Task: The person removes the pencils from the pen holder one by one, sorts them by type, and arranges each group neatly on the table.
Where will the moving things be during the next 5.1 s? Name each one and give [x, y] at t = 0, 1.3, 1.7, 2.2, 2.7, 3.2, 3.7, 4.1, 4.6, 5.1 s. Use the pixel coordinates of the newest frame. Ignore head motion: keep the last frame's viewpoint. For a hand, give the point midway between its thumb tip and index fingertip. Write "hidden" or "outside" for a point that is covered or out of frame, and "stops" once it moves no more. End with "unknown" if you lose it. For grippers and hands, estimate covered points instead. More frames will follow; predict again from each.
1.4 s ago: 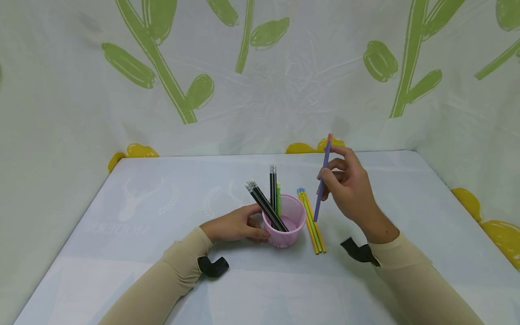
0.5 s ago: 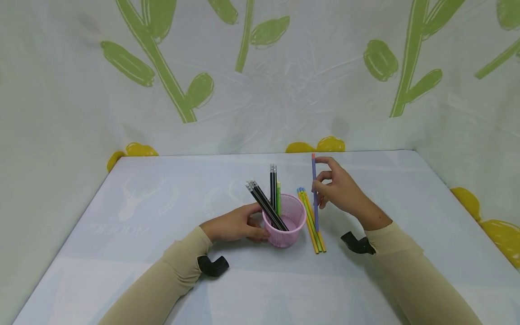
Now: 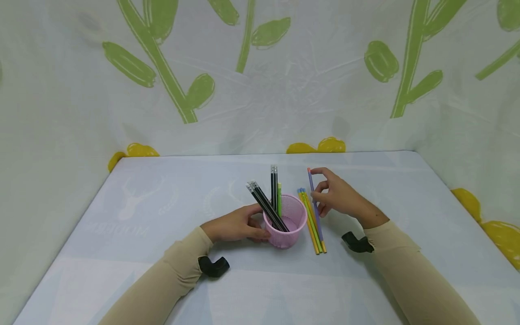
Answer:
purple pencil: [315, 204] [320, 221] [318, 220] [323, 235] stops
right hand: [309, 183] [307, 200] [306, 200] [305, 199] [301, 191] [287, 191] [280, 195] [277, 199] [278, 202] [275, 208]

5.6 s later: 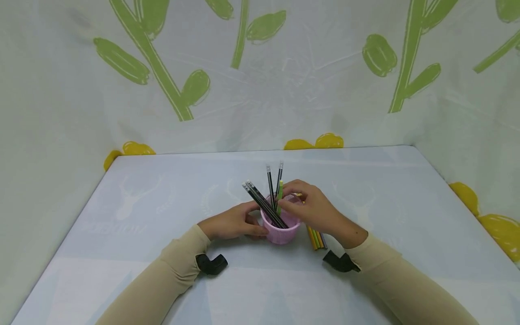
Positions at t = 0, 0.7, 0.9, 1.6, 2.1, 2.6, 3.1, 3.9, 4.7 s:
green pencil: [280, 198] [292, 190] [297, 185] [322, 173] [331, 173] [327, 179] [323, 187] [320, 198] [317, 207]
right hand: [277, 203] [291, 188] [297, 184] [321, 165] [330, 150] [325, 156] [317, 165] [313, 177] [310, 187]

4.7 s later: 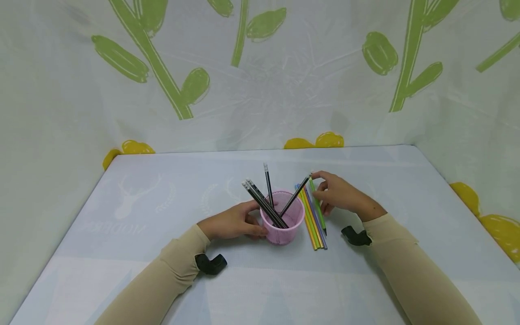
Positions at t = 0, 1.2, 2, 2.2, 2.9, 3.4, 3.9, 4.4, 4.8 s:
green pencil: [318, 206] [316, 210] [316, 210] [315, 216] [315, 216] [315, 216] hidden hidden hidden
left hand: [271, 220] [270, 219] [270, 219] [270, 219] [270, 221] [270, 220] [270, 220] [258, 214] [254, 202]
right hand: [310, 186] [307, 192] [307, 193] [307, 192] [302, 189] [287, 191] [282, 208] stops

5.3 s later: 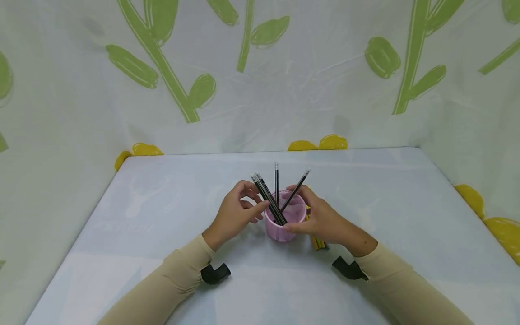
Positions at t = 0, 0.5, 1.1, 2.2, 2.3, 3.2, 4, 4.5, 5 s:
black striped pencil: [266, 200] [265, 200] [265, 200] [255, 193] [251, 191] [233, 194] [237, 217] [238, 218] [238, 221]
left hand: [262, 199] [264, 199] [265, 200] [254, 190] [248, 187] [227, 179] [238, 203] stops

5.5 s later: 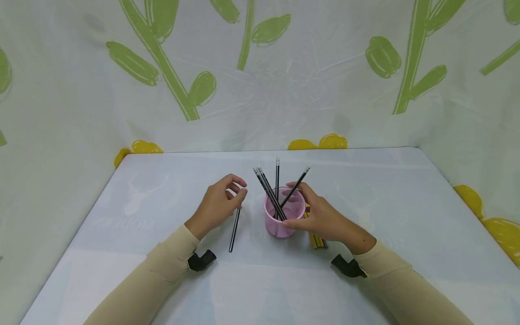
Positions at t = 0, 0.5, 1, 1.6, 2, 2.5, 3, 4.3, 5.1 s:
black striped pencil: [268, 195] [268, 195] [268, 195] [266, 196] [266, 195] [262, 193] [257, 188] [231, 180] [228, 188]
left hand: [244, 189] [258, 186] [262, 189] [262, 192] [262, 192] [259, 187] [251, 179] [223, 158] [229, 168]

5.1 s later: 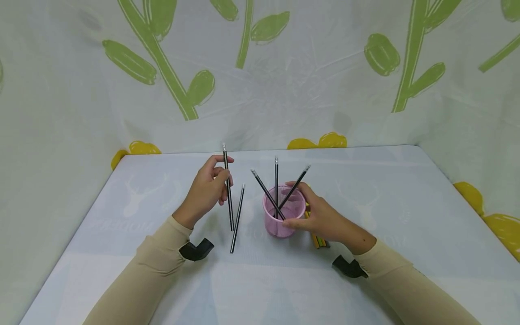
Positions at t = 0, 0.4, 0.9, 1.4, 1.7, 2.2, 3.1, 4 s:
black striped pencil: [228, 187] [228, 192] [231, 203] [233, 210] [234, 215] [235, 217] [234, 222] [234, 222]
left hand: [229, 167] [232, 173] [234, 187] [236, 193] [237, 197] [239, 199] [253, 186] [258, 188]

